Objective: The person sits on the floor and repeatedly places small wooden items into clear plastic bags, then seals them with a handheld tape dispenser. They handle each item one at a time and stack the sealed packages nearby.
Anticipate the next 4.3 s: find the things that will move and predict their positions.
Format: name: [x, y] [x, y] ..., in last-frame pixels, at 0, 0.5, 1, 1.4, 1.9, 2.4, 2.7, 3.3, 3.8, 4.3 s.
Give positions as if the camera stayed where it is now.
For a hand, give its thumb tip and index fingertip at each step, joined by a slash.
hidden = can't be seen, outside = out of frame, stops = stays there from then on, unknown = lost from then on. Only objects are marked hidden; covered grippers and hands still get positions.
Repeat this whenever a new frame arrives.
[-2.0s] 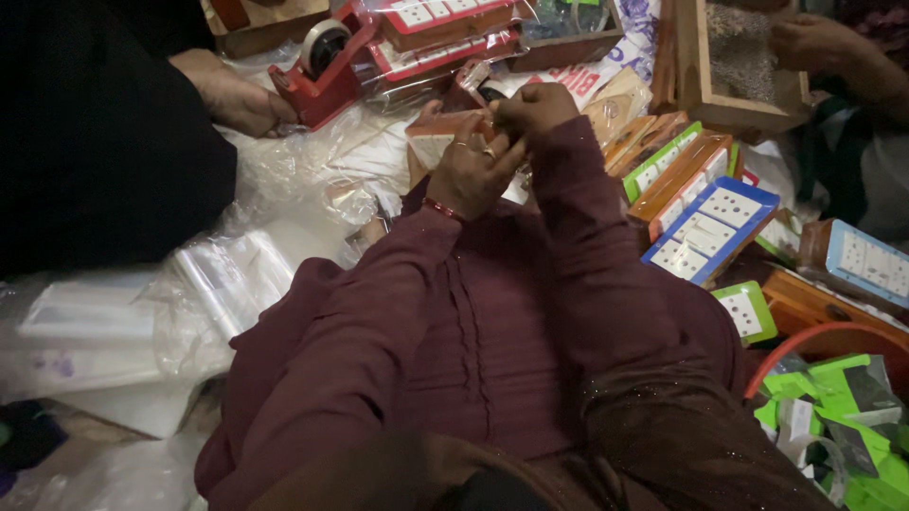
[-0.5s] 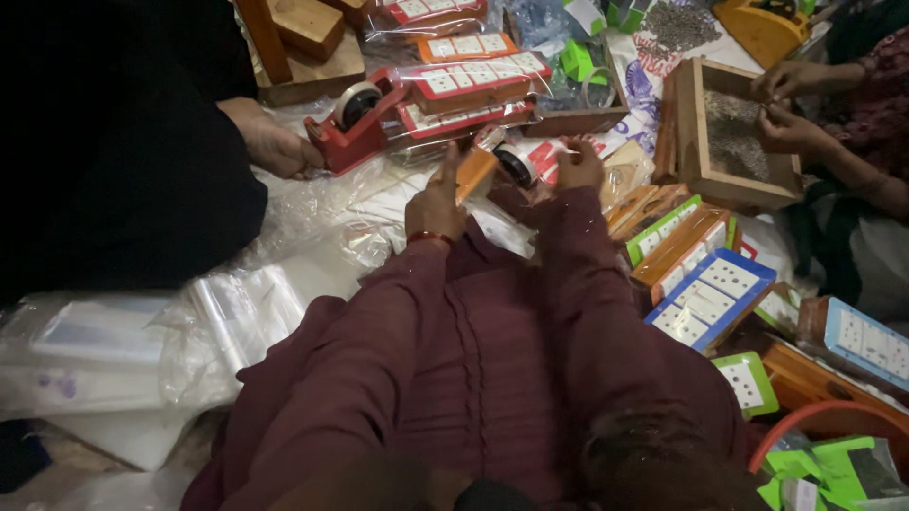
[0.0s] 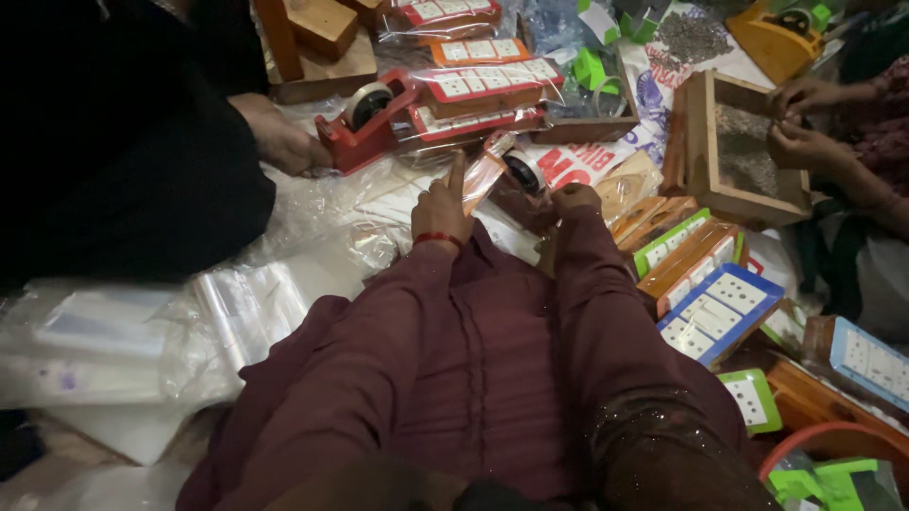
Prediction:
left hand: [470, 217]/[459, 151] [473, 218]/[451, 143] [477, 201]/[445, 136] [470, 203]/[451, 151] [471, 214]/[450, 144] [479, 237]/[455, 162] [479, 241]/[453, 164] [480, 238]/[452, 159] [482, 217]/[457, 160] [476, 229]/[455, 167]
right hand: [549, 190]/[557, 189] [562, 215]/[571, 205] [503, 197]/[496, 189] [472, 207]/[476, 210] [481, 205]/[498, 192] [555, 184]/[560, 183] [546, 183]/[550, 176] [566, 209]/[575, 209] [489, 205]/[485, 201] [465, 217]/[469, 215]

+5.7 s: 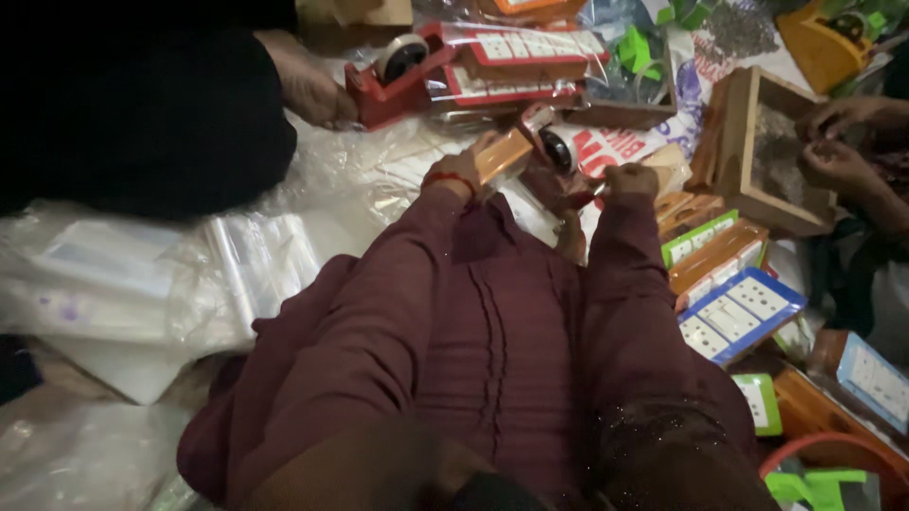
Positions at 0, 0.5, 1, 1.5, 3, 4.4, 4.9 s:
small orange switch box in clear plastic: [500, 156] [501, 157] [503, 157] [509, 161] [526, 176] [779, 364] [779, 364]
left hand: [486, 187]/[480, 141] [490, 184]/[487, 140] [499, 185]/[492, 133] [508, 176]/[509, 145] [451, 101]/[447, 93] [483, 146]/[471, 116] [457, 59]/[445, 43]
right hand: [602, 167]/[601, 173] [586, 201]/[593, 190] [591, 196]/[596, 198] [518, 155]/[523, 164] [528, 154]/[533, 137] [638, 254]/[655, 212] [493, 97]/[494, 85]

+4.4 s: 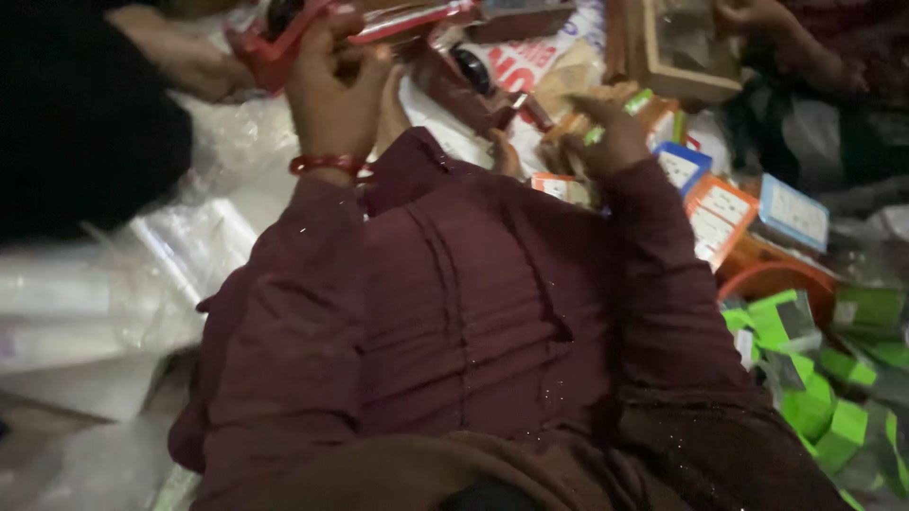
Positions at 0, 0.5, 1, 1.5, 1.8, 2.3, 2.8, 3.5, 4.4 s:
long red-faced wooden switch box in clear plastic: hidden outside outside [457, 56] [393, 36] [396, 43] [388, 35] [380, 113] [397, 101]
left hand: [379, 55]/[358, 25] outside [402, 5]/outside [478, 89]/[430, 31] [398, 29]/[376, 5] [412, 44]/outside [399, 52]/[337, 4] [398, 115]/[404, 56] [402, 105]/[405, 56]
right hand: [565, 142]/[572, 96] [392, 23]/[390, 10] outside outside outside outside outside [467, 33]/[467, 49] [488, 44]/[481, 48]

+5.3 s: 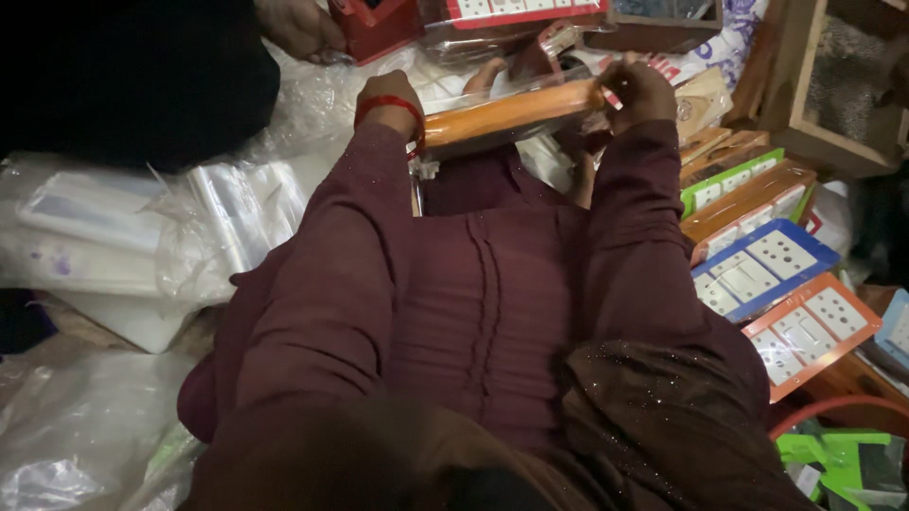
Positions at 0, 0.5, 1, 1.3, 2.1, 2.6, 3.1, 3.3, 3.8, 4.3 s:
long red-faced wooden switch box in clear plastic: [504, 116] [511, 84] [495, 92] [490, 94] [483, 106] [479, 108] [480, 110] [480, 111] [479, 111] [462, 124]
left hand: [413, 116]/[402, 98] [382, 64]/[375, 34] [477, 91]/[483, 34] [483, 82]/[497, 43] [483, 75]/[506, 60] [486, 86]/[509, 59] [477, 86]/[514, 32] [476, 83]/[515, 33] [479, 84]/[518, 43] [472, 94]/[507, 55]
right hand: [599, 85]/[607, 71] [679, 22]/[661, 37] [630, 25]/[607, 42] [632, 30]/[612, 46] [650, 70]/[644, 85] [493, 95]/[497, 90] [499, 94]/[498, 85] [494, 100]/[494, 85] [495, 106]/[493, 90] [487, 116]/[496, 110]

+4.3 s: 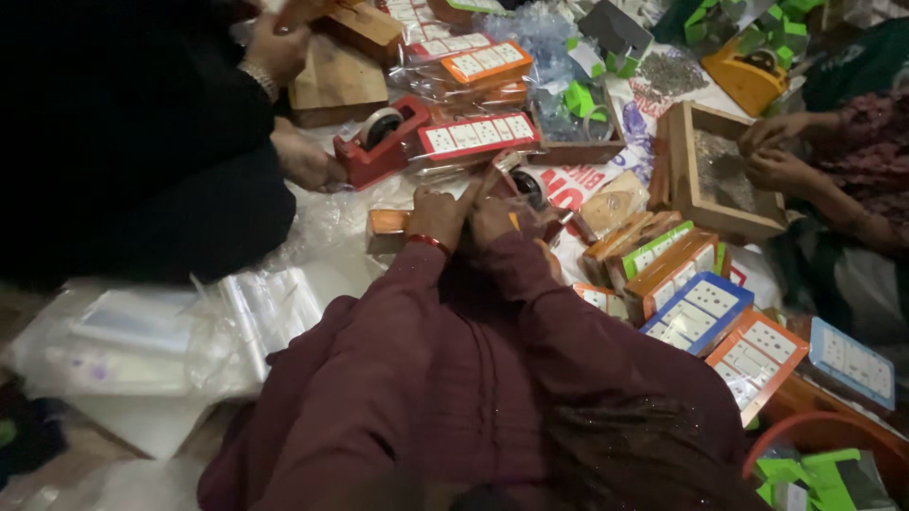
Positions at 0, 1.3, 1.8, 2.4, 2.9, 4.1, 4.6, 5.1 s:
left hand: [453, 205]/[478, 176] [454, 211]/[488, 182] [458, 214]/[490, 184] [470, 214]/[496, 191] [444, 222]/[478, 182] [457, 191]/[447, 180] [469, 213]/[465, 189] [459, 213]/[465, 173]
right hand: [467, 222]/[473, 217] [471, 220]/[466, 208] [528, 216]/[545, 197] [489, 210]/[490, 202] [479, 222]/[476, 218] [469, 234]/[466, 221] [471, 231]/[469, 216] [533, 213]/[539, 210]

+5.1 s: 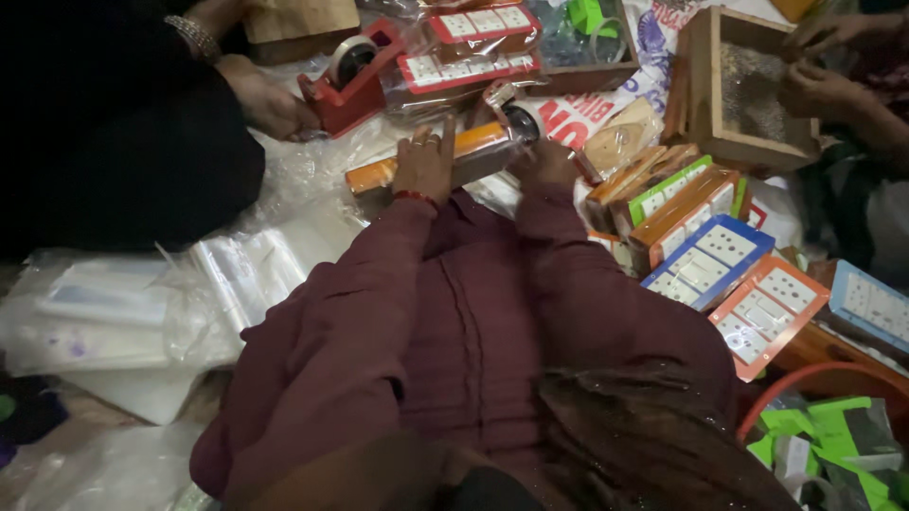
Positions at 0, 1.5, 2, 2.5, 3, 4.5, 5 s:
long red-faced wooden switch box in clear plastic: [430, 163] [431, 168] [430, 166] [424, 154] [439, 164] [460, 128] [453, 132]
left hand: [445, 157]/[449, 111] [454, 162]/[450, 109] [460, 173]/[447, 112] [444, 160]/[428, 107] [461, 162]/[451, 117] [437, 163]/[416, 103] [422, 167]/[391, 149]
right hand: [527, 153]/[534, 149] [556, 123]/[555, 118] [482, 137]/[491, 156] [480, 147]/[502, 129] [471, 139]/[504, 134] [438, 148]/[504, 118] [437, 150]/[504, 118]

